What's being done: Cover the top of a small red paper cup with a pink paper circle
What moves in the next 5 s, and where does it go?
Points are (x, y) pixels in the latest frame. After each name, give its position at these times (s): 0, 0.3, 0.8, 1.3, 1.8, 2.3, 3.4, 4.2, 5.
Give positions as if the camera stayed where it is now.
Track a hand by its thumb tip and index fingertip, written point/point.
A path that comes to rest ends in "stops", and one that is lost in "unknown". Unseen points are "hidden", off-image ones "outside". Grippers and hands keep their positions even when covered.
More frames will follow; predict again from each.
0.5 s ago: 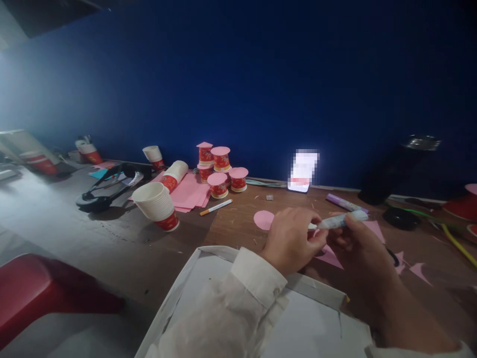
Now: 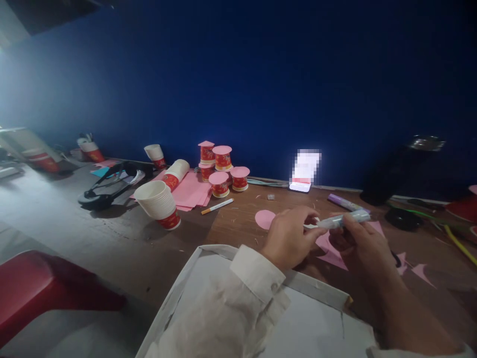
left hand: (326, 227)/(320, 218) (331, 227)/(318, 214) (340, 228)/(321, 219) (342, 229)/(321, 213) (340, 225)/(318, 210) (341, 227)/(323, 224) (340, 223)/(323, 222) (347, 231)/(328, 222) (332, 227)/(322, 215)

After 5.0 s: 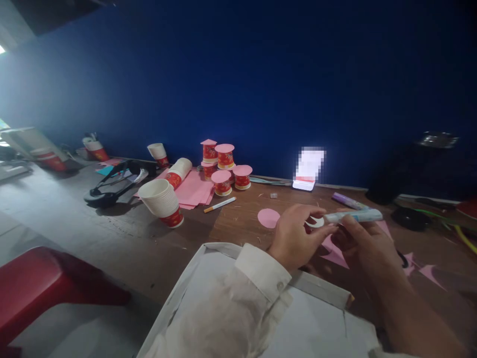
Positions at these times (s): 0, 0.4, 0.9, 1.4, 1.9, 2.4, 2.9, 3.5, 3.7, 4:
light blue glue pen: (353, 216) (352, 217) (352, 216) (354, 216) (348, 217) (364, 213) (356, 215) (353, 216) stops
small white glue pen tip: (327, 219) (328, 218) (328, 217) (331, 221) (324, 218) (338, 211) (332, 213) stops
left hand: (337, 227)/(327, 214) (334, 222)/(328, 217) (337, 220)/(329, 217) (342, 224)/(332, 222) (338, 226)/(325, 210) (316, 209)/(302, 196) (325, 226)/(295, 202) (311, 219)/(298, 215) (309, 219)/(299, 216) (308, 214)/(300, 217)
right hand: (340, 214)/(339, 213) (352, 212)/(336, 211) (349, 214)/(338, 211) (343, 216)/(341, 219) (337, 216)/(329, 216) (347, 208)/(338, 209) (340, 210)/(336, 214) (336, 212)/(334, 216) stops

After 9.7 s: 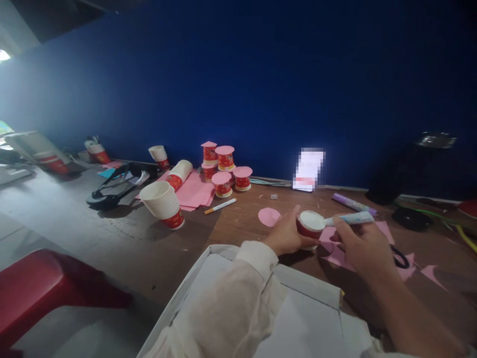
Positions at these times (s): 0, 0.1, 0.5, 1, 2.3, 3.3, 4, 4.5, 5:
light blue glue pen: (350, 219) (351, 219) (351, 219) (349, 219) (360, 218) (351, 220) (350, 219) (355, 219) (349, 219)
small white glue pen tip: (327, 222) (329, 221) (328, 223) (327, 223) (337, 220) (329, 224) (328, 224) (332, 221) (328, 223)
left hand: (323, 247)/(306, 207) (323, 247)/(305, 206) (321, 246)/(305, 207) (322, 246)/(307, 210) (322, 250)/(308, 210) (321, 252)/(312, 212) (322, 253)/(315, 214) unknown

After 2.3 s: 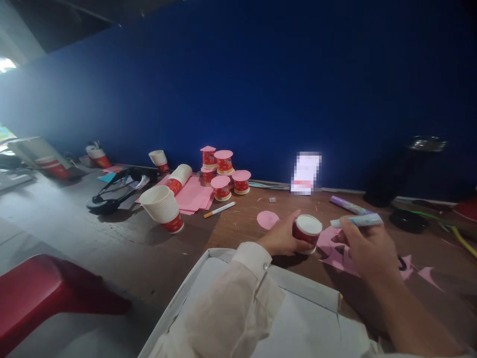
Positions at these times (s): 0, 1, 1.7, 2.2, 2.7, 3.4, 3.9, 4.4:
light blue glue pen: (356, 221) (347, 222) (346, 221) (351, 221) (346, 222) stops
right hand: (338, 219)/(339, 228) (331, 220)/(332, 230) (328, 221)/(330, 232) (335, 219)/(336, 229) (328, 220)/(331, 231) stops

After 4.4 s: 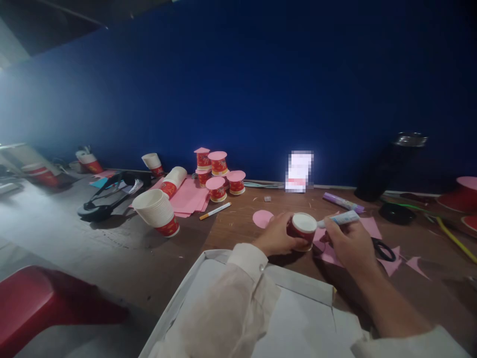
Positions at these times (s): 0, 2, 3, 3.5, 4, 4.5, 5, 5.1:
small red paper cup: (302, 230) (302, 233) (301, 232) (298, 230) (296, 231) (298, 232) (297, 229) (293, 223)
left hand: (312, 247)/(305, 221) (318, 258)/(307, 230) (311, 252)/(306, 238) (309, 253)/(300, 218) (305, 250)/(302, 228) (310, 251)/(306, 235) (311, 244)/(305, 225) (309, 237)/(300, 217)

